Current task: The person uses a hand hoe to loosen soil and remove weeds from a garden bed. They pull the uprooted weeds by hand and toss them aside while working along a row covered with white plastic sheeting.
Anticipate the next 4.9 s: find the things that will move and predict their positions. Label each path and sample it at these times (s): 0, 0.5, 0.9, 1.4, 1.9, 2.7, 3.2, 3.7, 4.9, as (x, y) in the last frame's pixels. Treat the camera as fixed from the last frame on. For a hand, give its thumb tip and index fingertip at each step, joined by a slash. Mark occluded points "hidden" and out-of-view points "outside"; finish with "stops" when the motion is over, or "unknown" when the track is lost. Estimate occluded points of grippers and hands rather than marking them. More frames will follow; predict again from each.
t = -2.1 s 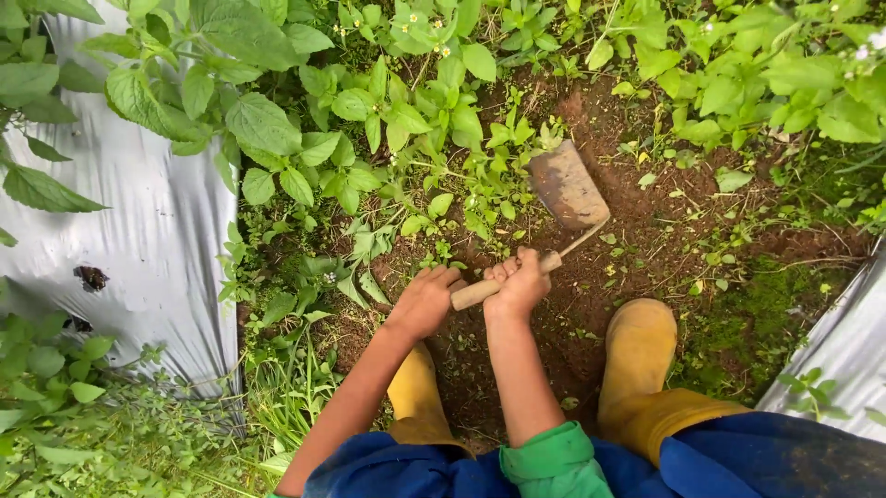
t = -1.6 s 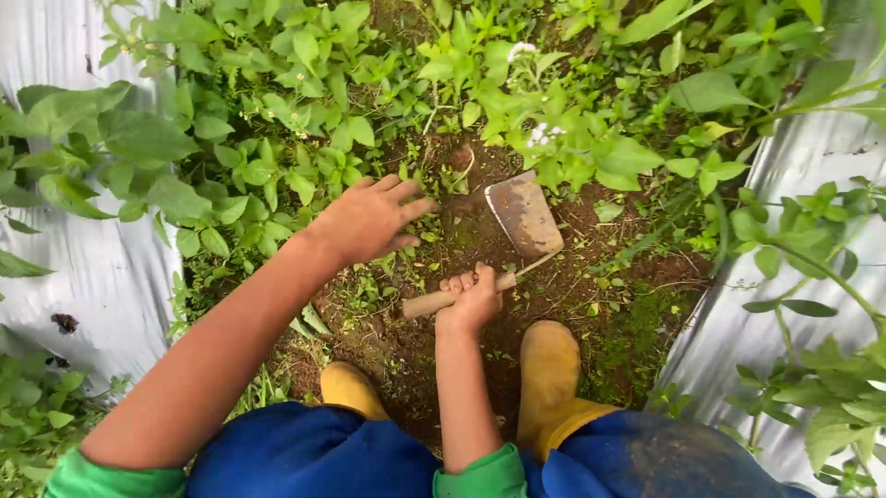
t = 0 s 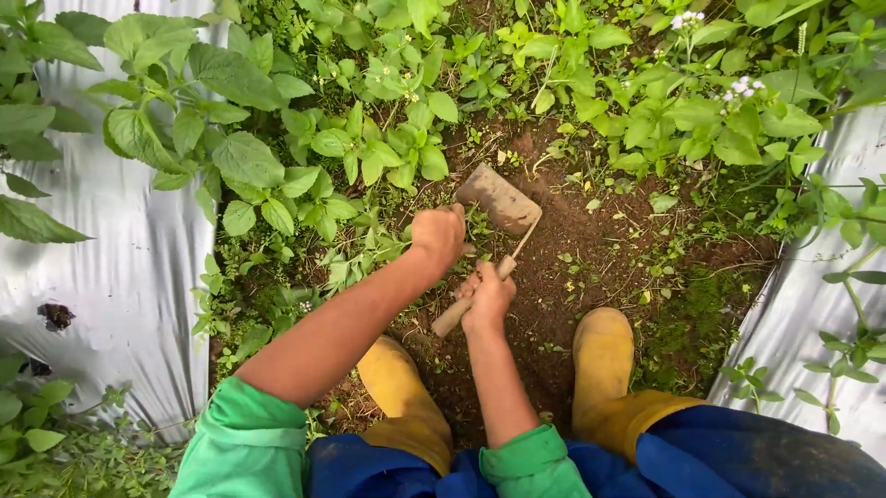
hand hoe with wooden handle: (507, 212) (516, 211) (489, 226) (536, 215) (578, 221) (548, 235) (536, 217) (487, 228) (469, 259)
small leafy weed bunch: (473, 227) (466, 236) (461, 240) (458, 241) (460, 246) (450, 263) (419, 295) hidden hidden
left hand: (466, 247)/(441, 228) (437, 254)/(424, 258) (434, 255)/(420, 258) (431, 254)/(414, 258) (428, 256)/(414, 260) (421, 262)/(399, 270) (387, 298)/(371, 301) (356, 297)/(351, 293) (397, 291)/(386, 278)
right hand: (481, 266)/(483, 270) (487, 263)/(489, 268) (461, 279)/(464, 287) (491, 264)/(494, 274) (510, 261)/(513, 271) (492, 268)/(493, 277) (474, 269)/(476, 275) (441, 294)/(442, 302) (435, 305)/(440, 318)

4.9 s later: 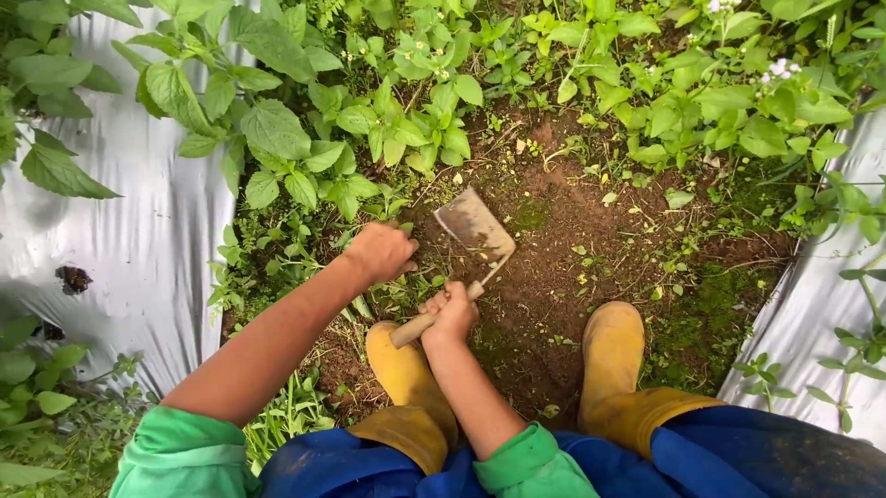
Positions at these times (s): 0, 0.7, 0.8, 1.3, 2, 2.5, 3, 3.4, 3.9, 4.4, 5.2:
hand hoe with wooden handle: (483, 237) (554, 176) (485, 182) (465, 191) (459, 199) (512, 174) (514, 105) (466, 124) (477, 127) (503, 116) (408, 180)
left hand: (411, 265)/(399, 253) (406, 206)/(400, 200) (404, 214)/(396, 217) (378, 206)/(371, 213) (414, 207)/(414, 214) (459, 187)/(474, 175) (401, 182)/(402, 169) (405, 202)/(399, 196) (390, 197)/(384, 193) (390, 206)/(389, 192) (352, 243)/(345, 252)
right hand: (448, 281)/(452, 295) (486, 220)/(488, 233) (446, 233)/(447, 245) (424, 239)/(424, 247) (421, 253)/(424, 265) (464, 225)/(467, 238) (472, 158)/(477, 171) (436, 187)/(441, 197) (444, 183)/(448, 188) (453, 177)/(460, 189) (398, 239)/(399, 242)

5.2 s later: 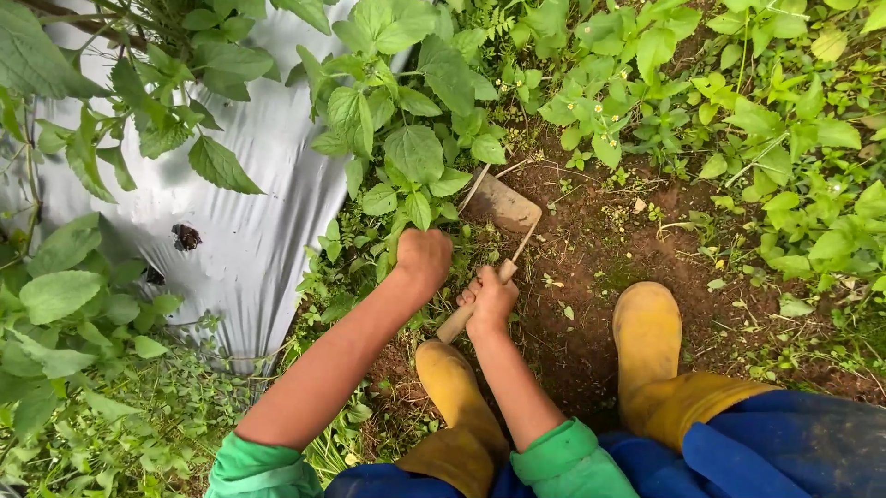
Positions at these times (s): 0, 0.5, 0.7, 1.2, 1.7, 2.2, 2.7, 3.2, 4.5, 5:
hand hoe with wooden handle: (509, 213) (504, 208) (563, 172) (570, 159) (532, 183) (504, 202) (487, 233) (492, 259) (502, 248) (567, 200)
left hand: (435, 258)/(425, 263) (432, 229)/(432, 200) (424, 226)/(420, 223) (417, 263)/(412, 266) (424, 264)/(424, 267) (392, 308)/(394, 310) (426, 272)/(422, 273) (447, 267)/(444, 264) (428, 313)/(430, 305) (408, 211)/(415, 179)
right hand: (483, 268)/(483, 272) (472, 263)/(473, 269) (514, 229)/(517, 240) (510, 223)/(512, 230) (489, 244)/(492, 252) (470, 267)/(473, 272) (464, 295)/(466, 302) (464, 317)/(467, 326) (474, 304)/(474, 311) (532, 254)/(536, 265)

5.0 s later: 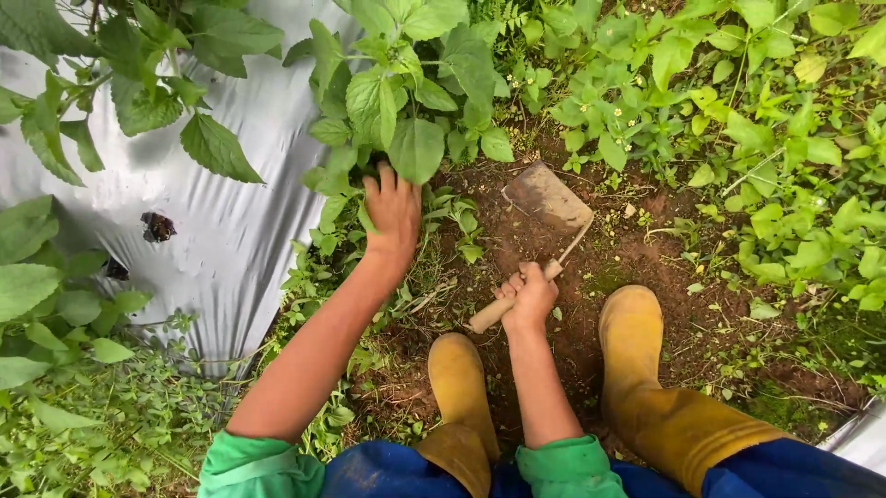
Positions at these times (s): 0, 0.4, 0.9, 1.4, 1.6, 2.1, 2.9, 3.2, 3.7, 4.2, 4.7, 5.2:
hand hoe with wooden handle: (558, 210) (559, 121) (545, 126) (542, 140) (466, 196) (457, 215) (497, 143) (428, 203) (430, 196) (429, 184) (426, 182) (384, 209)
left hand: (399, 215)/(407, 182) (401, 225)/(390, 213) (410, 246)/(404, 241) (415, 259)/(403, 269) (418, 258)/(403, 271) (399, 232)/(373, 221) (405, 266)/(395, 275) (410, 290)/(401, 302) (401, 279)/(395, 285) (337, 286)/(328, 255) (325, 290)/(309, 273) (355, 291)/(353, 300)
right hand: (520, 262)/(525, 273) (517, 214)/(532, 229) (516, 213)/(526, 223) (489, 226)/(499, 235) (455, 267)/(457, 274) (442, 280)/(445, 287) (467, 235)/(478, 249) (460, 269)/(466, 281) (470, 257)/(477, 271) (440, 261)/(448, 259) (433, 263)/(444, 265) (411, 272)/(422, 280)

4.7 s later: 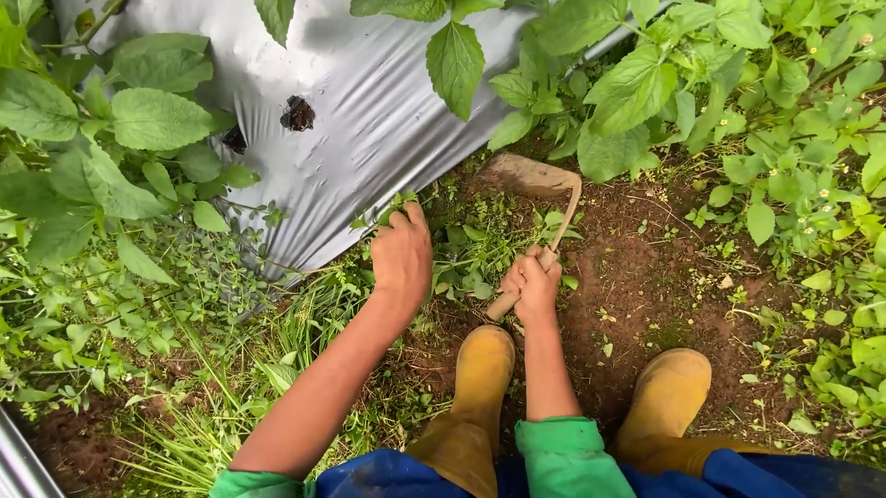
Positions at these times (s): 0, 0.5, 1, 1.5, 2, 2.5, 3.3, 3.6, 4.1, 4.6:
hand hoe with wooden handle: (547, 181) (496, 191) (479, 196) (450, 198) (447, 211) (455, 203) (455, 203) (473, 173) (468, 185) (546, 166)
clump of green weeds and grass: (471, 252) (471, 252) (471, 252) (471, 252) (471, 252) (471, 252) (471, 252) (466, 299) (428, 359) (438, 371)
left hand: (412, 246)/(403, 224) (428, 257)/(421, 265) (417, 261)/(409, 250) (417, 279)/(406, 292) (434, 316)/(427, 329) (436, 293)/(429, 301) (433, 309)/(471, 287) (442, 305)/(465, 292) (421, 335)/(423, 341) (464, 286)/(475, 283)
right hand: (518, 261)/(529, 268) (494, 261)/(504, 273) (486, 265)/(496, 276) (470, 266)/(479, 279) (484, 277)/(492, 290) (492, 270)/(500, 285) (497, 259)/(505, 269) (496, 249)/(507, 261) (501, 257)/(512, 269) (556, 247)/(563, 261)

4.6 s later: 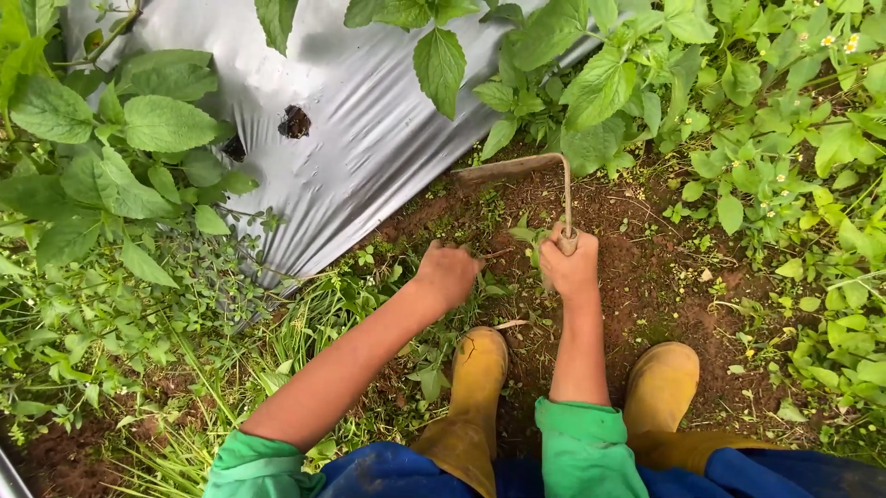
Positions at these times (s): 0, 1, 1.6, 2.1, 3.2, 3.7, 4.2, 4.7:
hand hoe with wooden handle: (526, 166) (543, 163) (522, 166) (513, 180) (540, 218) (518, 236) (587, 240) (586, 241)
left hand: (454, 284)/(464, 281) (460, 262)/(468, 253) (462, 263)/(467, 258) (464, 259)/(469, 252) (453, 267)/(456, 264) (452, 247)/(452, 246) (462, 237)/(457, 236) (462, 228)/(460, 224)
right hand: (540, 242)/(546, 255) (570, 226)/(584, 246) (554, 236)/(567, 252) (545, 248)/(554, 263) (516, 278)/(520, 288) (483, 293)/(487, 303) (536, 287)/(536, 297) (533, 289)/(534, 298)

